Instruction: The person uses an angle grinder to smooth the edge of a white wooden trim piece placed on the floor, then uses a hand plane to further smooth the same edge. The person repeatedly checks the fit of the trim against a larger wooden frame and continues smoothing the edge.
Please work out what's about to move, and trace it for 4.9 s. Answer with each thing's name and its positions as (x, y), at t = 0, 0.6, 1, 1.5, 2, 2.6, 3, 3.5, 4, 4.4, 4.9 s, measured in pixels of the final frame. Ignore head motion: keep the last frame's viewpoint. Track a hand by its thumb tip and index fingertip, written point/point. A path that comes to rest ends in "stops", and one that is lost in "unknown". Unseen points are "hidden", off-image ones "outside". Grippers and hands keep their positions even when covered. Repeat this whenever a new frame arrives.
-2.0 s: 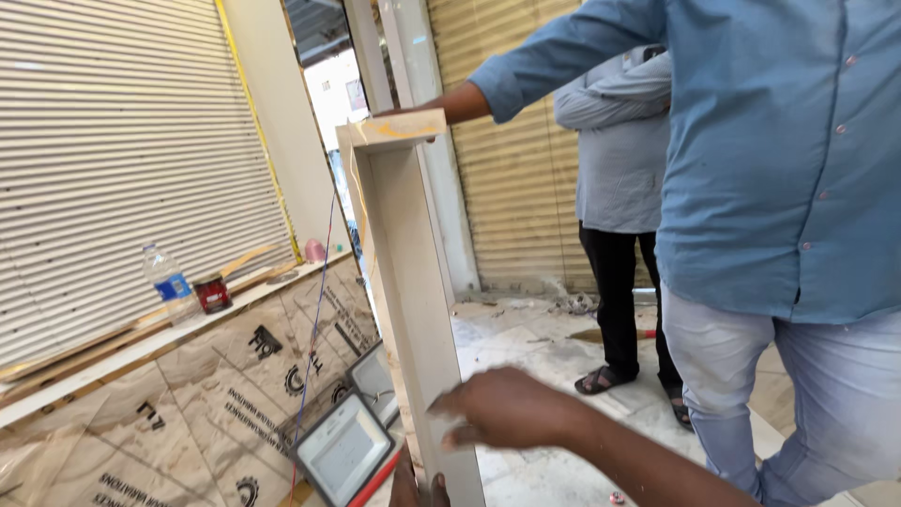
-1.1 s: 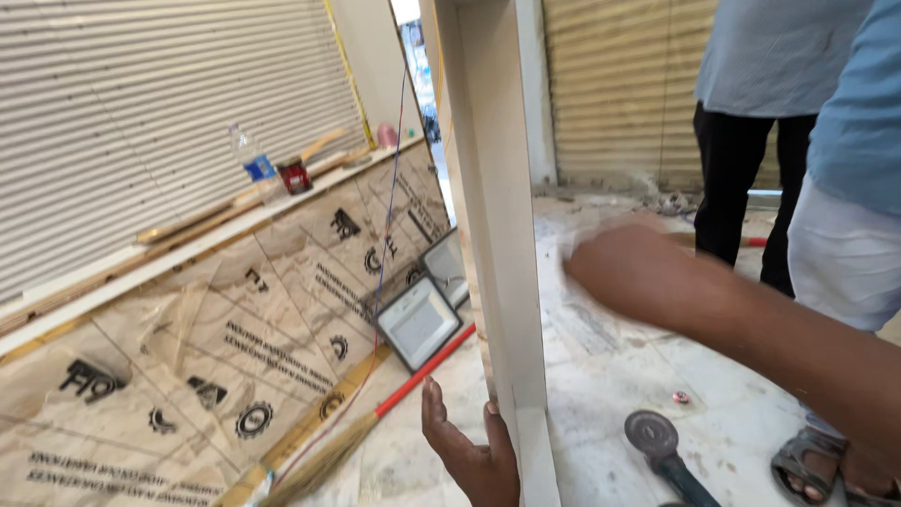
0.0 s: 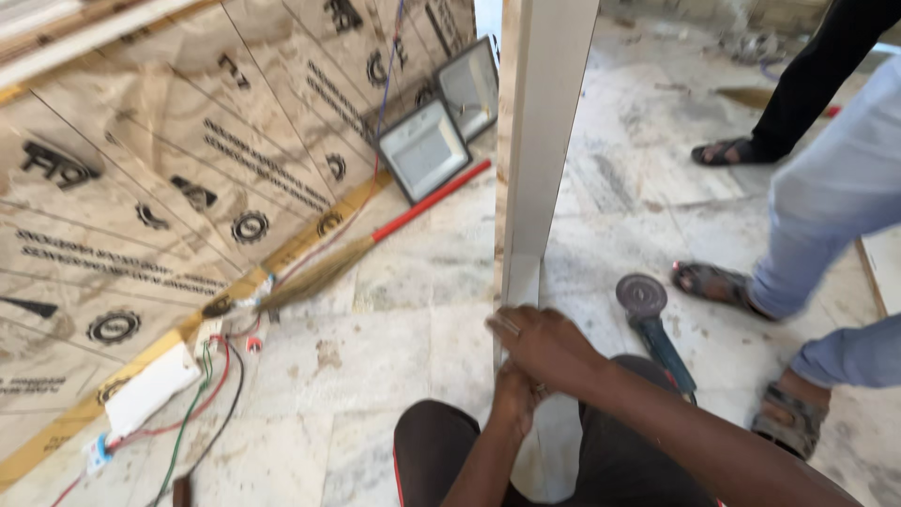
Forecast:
white wooden drawer frame: (538, 183) (525, 222) (519, 231) (533, 177) (535, 30) (535, 30) (507, 97) (513, 140) (502, 204) (497, 226) (479, 236)
left hand: (528, 356)/(540, 347) (493, 384)/(484, 379) (492, 375)/(477, 363) (487, 302)/(452, 273) (420, 285)/(413, 259) (505, 218)/(461, 179) (374, 117)/(320, 84) (485, 214)/(425, 145) (486, 325)/(434, 244) (480, 350)/(431, 270) (475, 359)/(427, 288)
right hand: (519, 347)/(503, 326) (489, 332)/(513, 296) (482, 315)/(514, 280) (496, 314)/(516, 269) (487, 318)/(486, 304) (549, 86)/(591, 34) (518, 215)/(541, 194) (503, 315)/(513, 300) (553, 209)/(546, 193) (511, 195)/(514, 193) (502, 230)/(509, 219)

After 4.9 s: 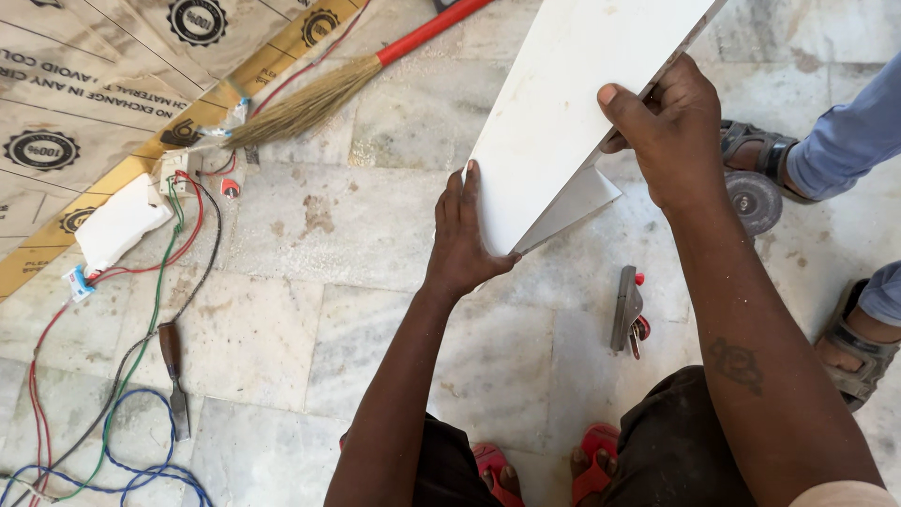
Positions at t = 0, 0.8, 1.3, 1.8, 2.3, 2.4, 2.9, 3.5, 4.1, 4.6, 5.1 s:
white wooden drawer frame: (570, 113) (610, 83) (505, 131) (398, 114) (427, 103) (426, 101) (434, 114) (474, 37) (520, 40) (544, 52) (454, 104)
metal hand plane with red knob: (629, 310) (629, 310) (629, 310) (629, 310) (629, 310) (629, 310) (629, 310) (629, 310) (629, 310) (513, 311) (516, 324)
left hand: (520, 260)/(468, 161) (664, 121)/(583, 16) (406, 180)/(325, 91) (356, 143)/(282, 101) (353, 123)/(276, 82) (354, 124)/(284, 84) (330, 138)/(292, 106) (329, 144)/(292, 93) (319, 131)/(324, 163) (342, 142)/(318, 144) (423, 242)/(415, 238)
right hand: (608, 90)/(624, 67) (473, 189)/(486, 179) (416, 246)/(426, 239) (506, 238)/(481, 218) (467, 277)/(436, 259) (481, 273)/(452, 254) (597, 254)/(595, 222) (636, 236)/(642, 219) (650, 276)/(675, 279) (491, 329)/(518, 322) (577, 301)/(587, 289)

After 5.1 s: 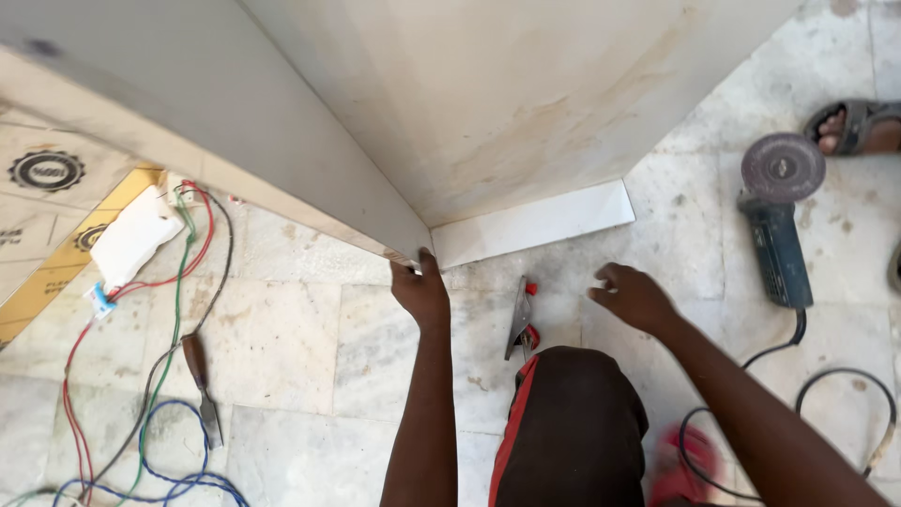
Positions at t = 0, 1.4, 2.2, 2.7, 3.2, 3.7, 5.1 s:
white wooden drawer frame: (436, 120) (807, 107) (646, 117) (676, 125) stops
angle grinder with orange disc: (777, 225) (781, 247) (778, 245) (772, 260) (779, 263) (772, 260) (757, 262)
left hand: (424, 251)/(415, 247) (406, 278)/(396, 286) (428, 288)/(394, 287) (786, 372)/(769, 364) (776, 366)/(715, 324) (792, 364)/(730, 325) (784, 357)/(745, 323)
right hand: (592, 294)/(602, 278) (752, 227)/(817, 203) (761, 264)/(774, 256) (813, 273)/(740, 257) (780, 238)/(768, 240) (804, 239)/(762, 239) (771, 244)/(737, 250)

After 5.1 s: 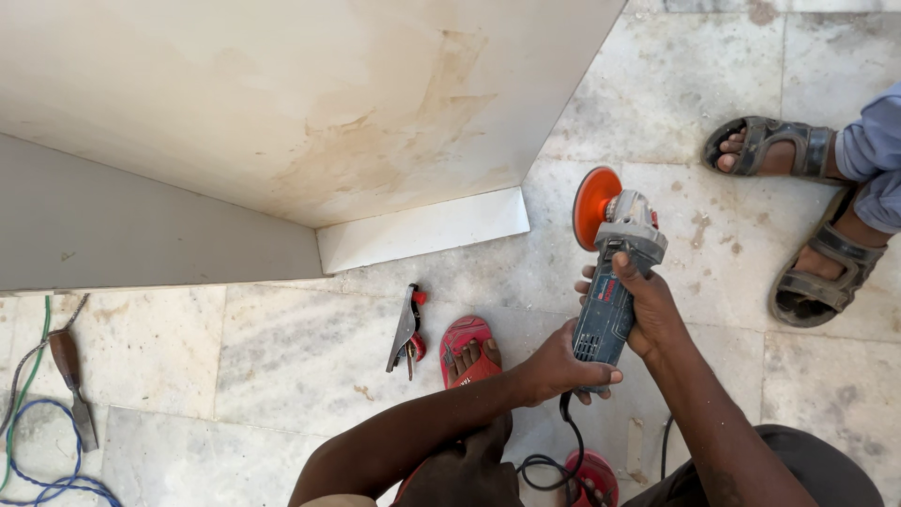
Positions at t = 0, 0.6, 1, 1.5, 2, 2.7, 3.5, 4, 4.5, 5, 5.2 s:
white wooden drawer frame: (324, 120) (341, 152) (344, 166) (341, 169) (339, 171) (337, 170) (335, 172) (332, 171) (336, 172) (345, 191) (347, 197)
angle grinder with orange disc: (615, 275) (603, 285) (589, 277) (578, 275) (573, 273) (572, 276) (574, 278) (574, 276) (596, 286) (617, 279) (612, 275)
left hand: (617, 375)/(603, 335) (451, 302)/(446, 250) (454, 301)/(445, 250) (452, 299)/(447, 250) (454, 299)/(448, 252) (455, 300)/(449, 252) (458, 304)/(450, 255) (459, 303)/(451, 256) (458, 301)/(452, 255) (460, 305)/(455, 261) (457, 302)/(455, 262)
right hand: (619, 258)/(603, 260) (577, 283)/(587, 278) (563, 277)/(574, 273) (552, 276)/(564, 273) (547, 277)/(559, 272) (547, 276)/(560, 273) (547, 280)/(561, 274) (547, 279)/(561, 274) (570, 290)/(582, 283) (591, 278)/(604, 273) (585, 274)/(596, 269)

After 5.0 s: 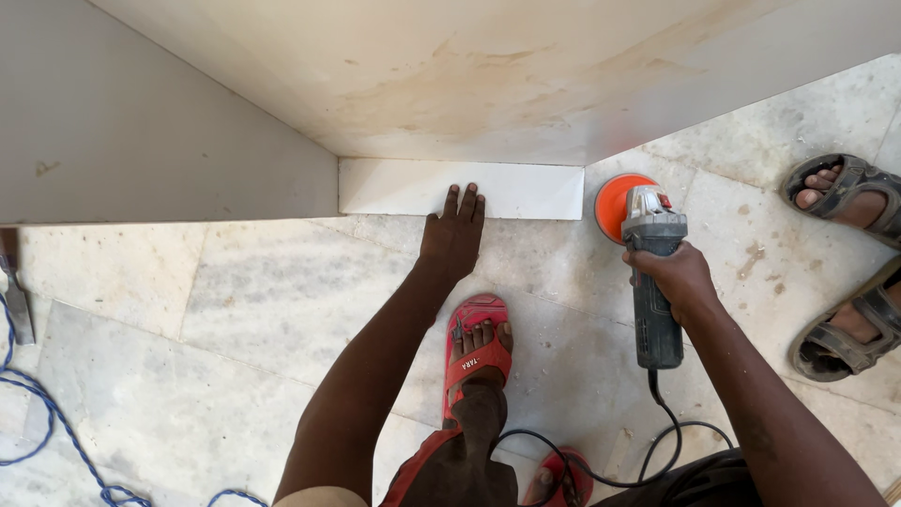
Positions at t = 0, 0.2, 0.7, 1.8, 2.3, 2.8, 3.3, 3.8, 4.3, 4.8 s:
white wooden drawer frame: (394, 92) (395, 99) (393, 112) (391, 112) (394, 111) (389, 113) (398, 113) (396, 121) stops
angle grinder with orange disc: (653, 268) (650, 261) (638, 257) (638, 258) (634, 286) (632, 267) (633, 302) (646, 299) (635, 296) (633, 297)
right hand: (626, 259)/(640, 256) (622, 254)/(634, 250) (609, 250)/(623, 245) (609, 254)/(624, 248) (606, 280)/(620, 274) (603, 259)/(616, 253) (605, 298)/(622, 290) (617, 293)/(637, 285) (607, 292)/(628, 284) (605, 295)/(625, 285)

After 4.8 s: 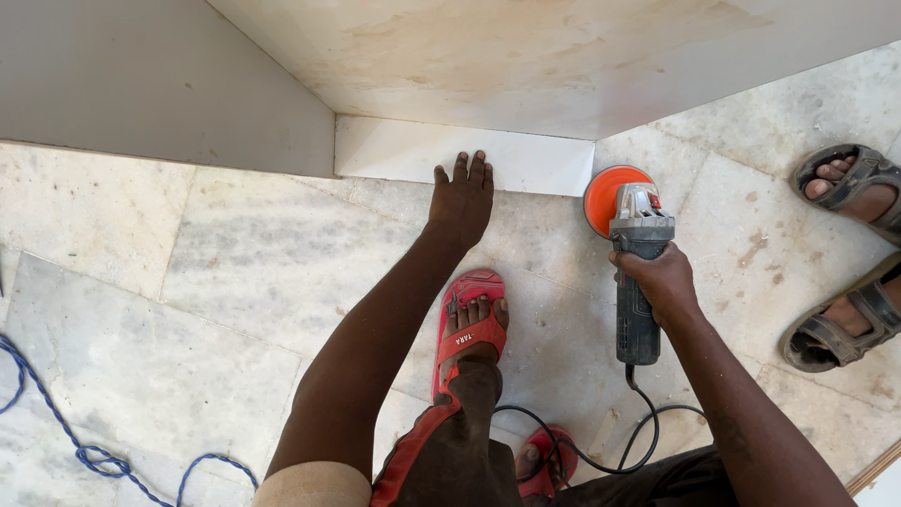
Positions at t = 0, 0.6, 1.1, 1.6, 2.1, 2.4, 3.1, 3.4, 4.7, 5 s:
angle grinder with orange disc: (641, 263) (639, 274) (640, 270) (636, 274) stops
right hand: (613, 260)/(633, 250) (612, 269)/(632, 260) (611, 266)/(632, 257) (608, 270)/(630, 261) (606, 279)/(627, 269) (611, 271)/(632, 261) (611, 279)/(630, 271) stops

